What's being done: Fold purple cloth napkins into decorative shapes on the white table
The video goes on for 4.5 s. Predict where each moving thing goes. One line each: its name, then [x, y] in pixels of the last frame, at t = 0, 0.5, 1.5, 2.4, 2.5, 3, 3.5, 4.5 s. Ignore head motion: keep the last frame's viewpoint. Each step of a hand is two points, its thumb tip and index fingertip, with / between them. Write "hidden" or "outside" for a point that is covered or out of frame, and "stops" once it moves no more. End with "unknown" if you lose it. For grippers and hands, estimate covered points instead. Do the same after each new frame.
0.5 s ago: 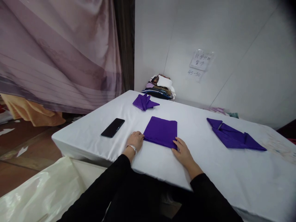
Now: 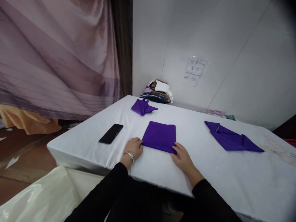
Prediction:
left hand: [141, 145]/[144, 142] [153, 142]/[152, 135] unknown
right hand: [173, 154]/[172, 147] [153, 140]/[154, 132] [166, 133]/[168, 127] [166, 164]/[166, 150] [170, 161]/[168, 150] [164, 139]/[163, 132] [165, 127]/[165, 123] [169, 140]/[169, 133]

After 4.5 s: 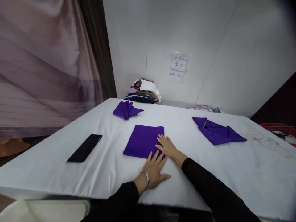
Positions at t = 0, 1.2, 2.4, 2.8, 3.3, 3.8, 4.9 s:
purple cloth napkin: [146, 141] [146, 141] [146, 141] [146, 141] [147, 140] [146, 142] [170, 153]
left hand: [170, 176]/[168, 158] [150, 157]/[146, 148] [171, 133]/[168, 127] [169, 127]/[166, 121] [139, 128]/[137, 127] [137, 132]/[134, 127] [153, 158]/[151, 150]
right hand: [156, 144]/[156, 136] [160, 172]/[157, 156] [159, 173]/[157, 156] unknown

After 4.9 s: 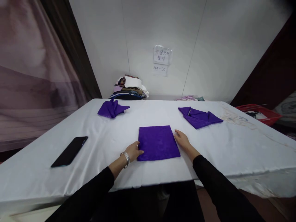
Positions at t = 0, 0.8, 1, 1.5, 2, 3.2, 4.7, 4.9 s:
purple cloth napkin: [158, 142] [155, 143] [154, 143] [154, 143] [156, 144] [154, 147] stops
left hand: [142, 150]/[140, 143] [143, 143]/[143, 138] [133, 146]/[138, 144] [137, 150]/[141, 149] [131, 155]/[141, 152] [148, 159]/[149, 154] [131, 146]/[132, 144] [130, 146]/[131, 145]
right hand: [175, 135]/[174, 130] [165, 143]/[167, 135] [165, 145]/[166, 137] [160, 164]/[156, 154] [155, 168]/[152, 156] [159, 158]/[157, 159] [159, 138]/[160, 137] [159, 138]/[160, 137]

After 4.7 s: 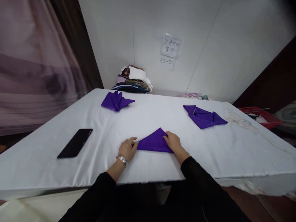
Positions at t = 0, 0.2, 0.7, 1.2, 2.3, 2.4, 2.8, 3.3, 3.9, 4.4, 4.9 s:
left hand: [137, 142]/[137, 139] [136, 142]/[137, 141] [136, 143]/[137, 143] [136, 142]/[136, 141] [160, 143]/[162, 134] stops
right hand: [165, 136]/[165, 134] [164, 135]/[165, 134] [165, 135]/[165, 133] [165, 134]/[166, 133] [160, 145]/[158, 138] [167, 147]/[165, 139] [164, 160]/[166, 143] [176, 161]/[177, 147] [157, 147]/[159, 134] [159, 146]/[161, 136] [158, 146]/[161, 136]

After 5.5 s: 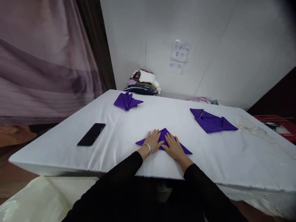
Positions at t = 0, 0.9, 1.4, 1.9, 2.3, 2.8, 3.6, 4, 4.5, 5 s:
purple cloth napkin: [164, 139] [164, 139] [164, 139] [164, 139] [162, 140] [154, 140] [159, 146] [164, 148] stops
left hand: [163, 141]/[161, 133] [161, 142]/[159, 134] [160, 142]/[157, 133] [158, 136]/[158, 133] [156, 136]/[155, 132] [149, 139]/[145, 133] [153, 146]/[155, 143] [153, 151]/[151, 151] [150, 147]/[151, 146] [150, 146]/[150, 145]
right hand: [162, 145]/[165, 136] [166, 138]/[170, 130] [171, 150]/[171, 137] [172, 156]/[173, 141] [172, 152]/[169, 142] [157, 151]/[154, 141] [156, 161]/[154, 160] [171, 145]/[170, 144] [172, 138]/[172, 138] [172, 136]/[171, 134]

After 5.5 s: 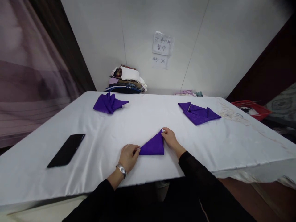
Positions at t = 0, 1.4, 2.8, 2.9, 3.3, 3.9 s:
left hand: [139, 149]/[140, 148] [151, 150]/[154, 143] [164, 160]/[161, 144] [162, 160]/[159, 144] [147, 165]/[140, 149] [160, 148]/[153, 136]
right hand: [162, 133]/[161, 129] [162, 133]/[160, 131] [151, 134]/[151, 128] stops

